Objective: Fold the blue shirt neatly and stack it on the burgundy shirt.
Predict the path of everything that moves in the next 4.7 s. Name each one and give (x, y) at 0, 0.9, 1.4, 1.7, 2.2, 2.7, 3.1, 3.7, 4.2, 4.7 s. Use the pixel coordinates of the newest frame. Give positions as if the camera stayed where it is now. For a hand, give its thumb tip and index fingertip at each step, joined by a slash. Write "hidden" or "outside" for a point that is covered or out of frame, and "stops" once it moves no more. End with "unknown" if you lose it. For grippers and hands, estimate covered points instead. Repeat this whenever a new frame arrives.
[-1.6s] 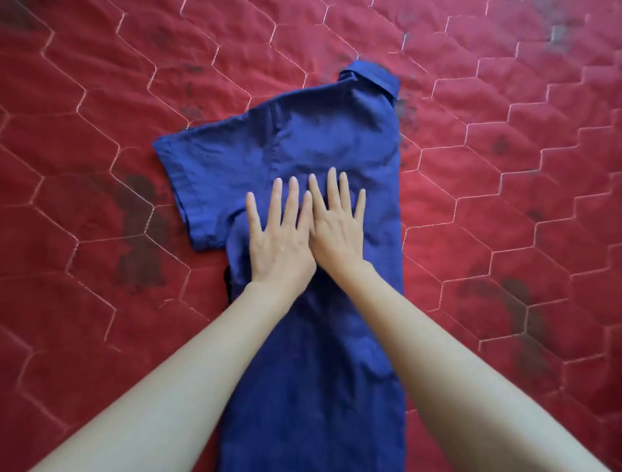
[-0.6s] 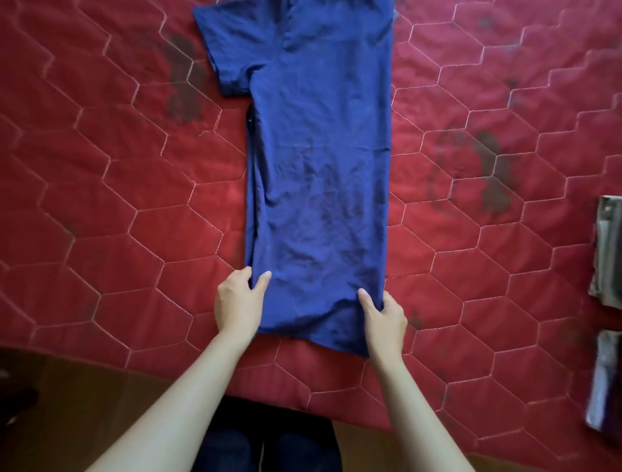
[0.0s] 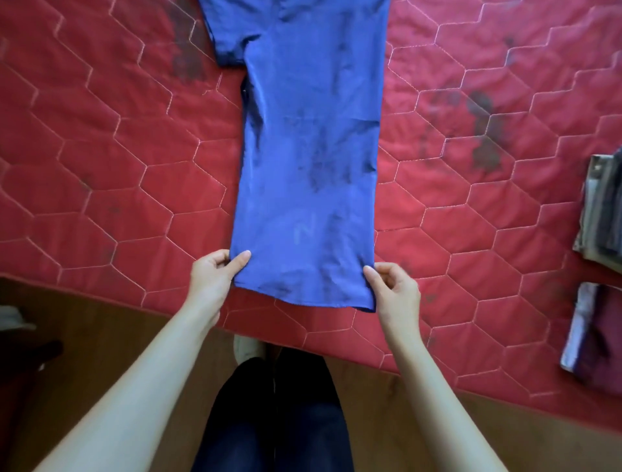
blue short-sleeved shirt: (309, 131) (310, 150) (305, 135) (306, 135) (309, 121) (309, 115) (304, 105) (317, 95) (307, 100) (321, 107)
left hand: (248, 256)/(249, 258) (252, 254)/(236, 230) (286, 143)/(282, 115) (270, 128)/(264, 93) (268, 71)/(262, 48) (277, 14)/outside (230, 7)/outside outside (280, 34)/(267, 10) (266, 94)/(275, 61)
right hand: (366, 268)/(364, 271) (344, 273)/(357, 249) (319, 142)/(324, 119) (335, 143)/(346, 122) (345, 82)/(357, 65) (313, 4)/outside (274, 10)/outside (223, 37)/(218, 30) (328, 39)/(337, 32) outside

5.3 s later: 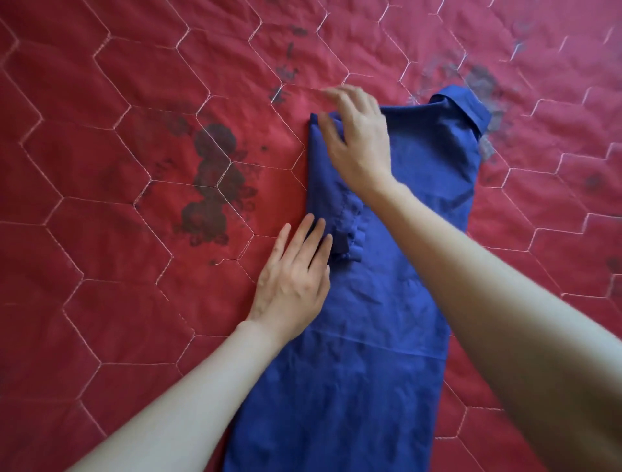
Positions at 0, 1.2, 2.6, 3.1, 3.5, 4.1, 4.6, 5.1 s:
blue short-sleeved shirt: (374, 297) (348, 360) outside (354, 282) (355, 276) (362, 294) (325, 412) outside
left hand: (322, 261)/(321, 235) (279, 464)/(291, 413) outside (316, 164)/(307, 148) (285, 285)/(268, 256) (251, 373)/(227, 343) outside (229, 465)/(221, 446)
right hand: (323, 113)/(324, 92) outside/(335, 428) outside (483, 184)/(500, 158) (412, 314)/(443, 296) (417, 420)/(422, 404) outside outside

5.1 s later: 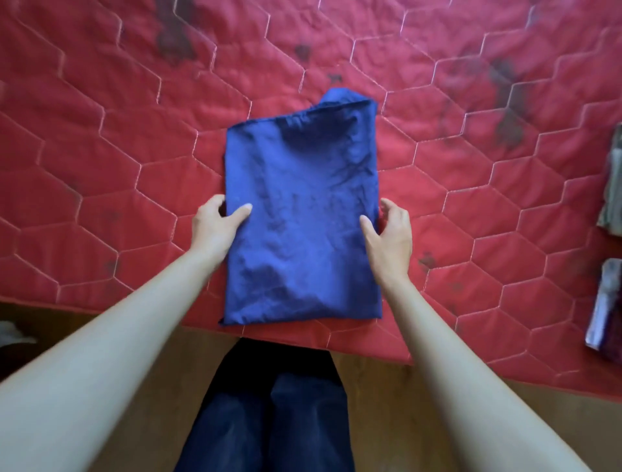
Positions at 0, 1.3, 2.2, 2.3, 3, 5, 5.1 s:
blue short-sleeved shirt: (302, 212) (300, 197) (297, 203) (297, 206) (301, 205) (303, 221) (304, 225)
left hand: (248, 205)/(242, 203) (275, 234)/(275, 203) (286, 186)/(281, 158) (269, 185)/(262, 156) (277, 131)/(272, 104) unknown
right hand: (364, 218)/(381, 201) (317, 212)/(319, 185) (304, 175)/(305, 147) (317, 179)/(317, 152) (332, 107)/(340, 80) (376, 297)/(375, 294) (387, 290)/(384, 285)

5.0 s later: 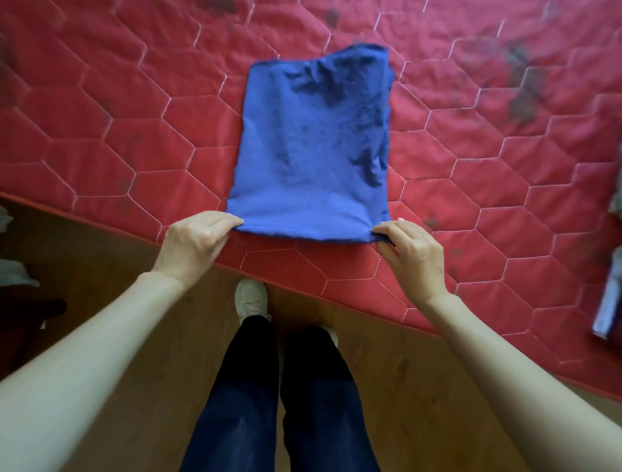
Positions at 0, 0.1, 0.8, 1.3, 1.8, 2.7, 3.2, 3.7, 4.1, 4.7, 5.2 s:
blue short-sleeved shirt: (313, 151) (314, 143) (313, 92) (312, 96) (315, 102) (316, 113) (314, 113) (314, 102) (311, 109) (311, 107) (312, 98)
right hand: (377, 236)/(375, 233) (388, 224)/(385, 219) (386, 42)/(386, 34) (377, 78)/(392, 69) (376, 107)/(380, 116) (363, 116)/(378, 99) (347, 75)/(360, 57) (370, 88)/(396, 68) (360, 113)/(384, 91) (354, 104)/(381, 81) (360, 104)/(389, 75)

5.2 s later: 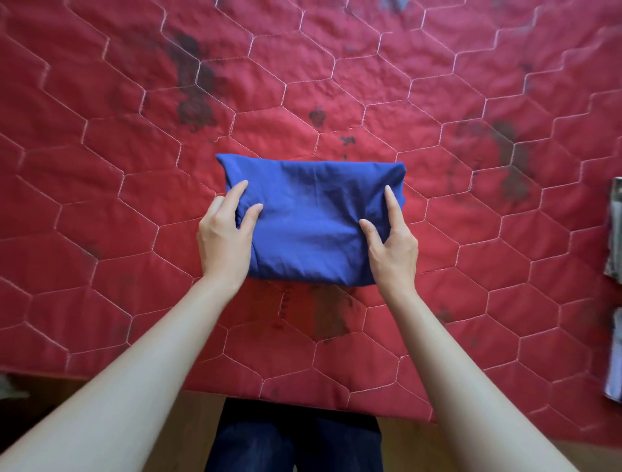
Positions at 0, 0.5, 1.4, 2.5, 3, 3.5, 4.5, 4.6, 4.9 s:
blue short-sleeved shirt: (314, 222) (490, 222) outside outside outside outside outside outside outside
left hand: (258, 204)/(243, 182) (431, 183)/(418, 142) outside outside outside outside outside outside outside
right hand: (363, 220)/(389, 188) (554, 237)/(614, 200) outside outside outside outside outside outside outside

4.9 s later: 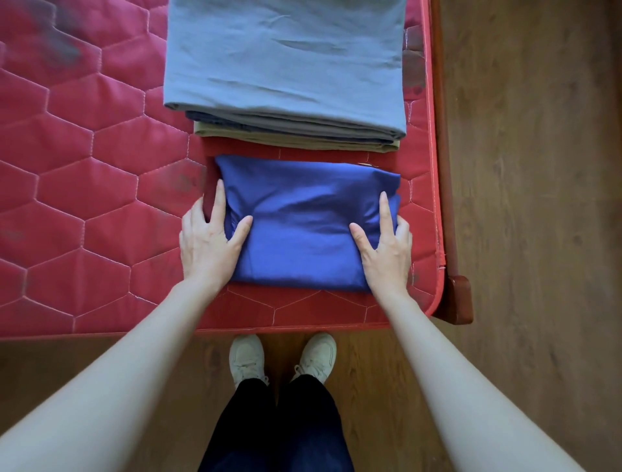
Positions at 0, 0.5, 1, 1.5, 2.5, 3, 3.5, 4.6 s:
blue short-sleeved shirt: (306, 224) (301, 228) (303, 245) (329, 236) (300, 40) (302, 25) (297, 52) (292, 59)
folded burgundy shirt: (211, 185) (211, 173) (221, 172) (232, 170) outside stops
left hand: (248, 217)/(218, 180) (239, 221)/(205, 177) (242, 239)/(212, 190) (253, 229)/(250, 184) (242, 35)/outside (247, 17)/outside (260, 26)/outside (246, 12)/outside
right hand: (353, 224)/(385, 193) (347, 233)/(384, 196) (346, 255)/(383, 218) (371, 244)/(404, 201) (355, 56)/(382, 10) (368, 28)/outside (316, 42)/(325, 12) (342, 35)/outside

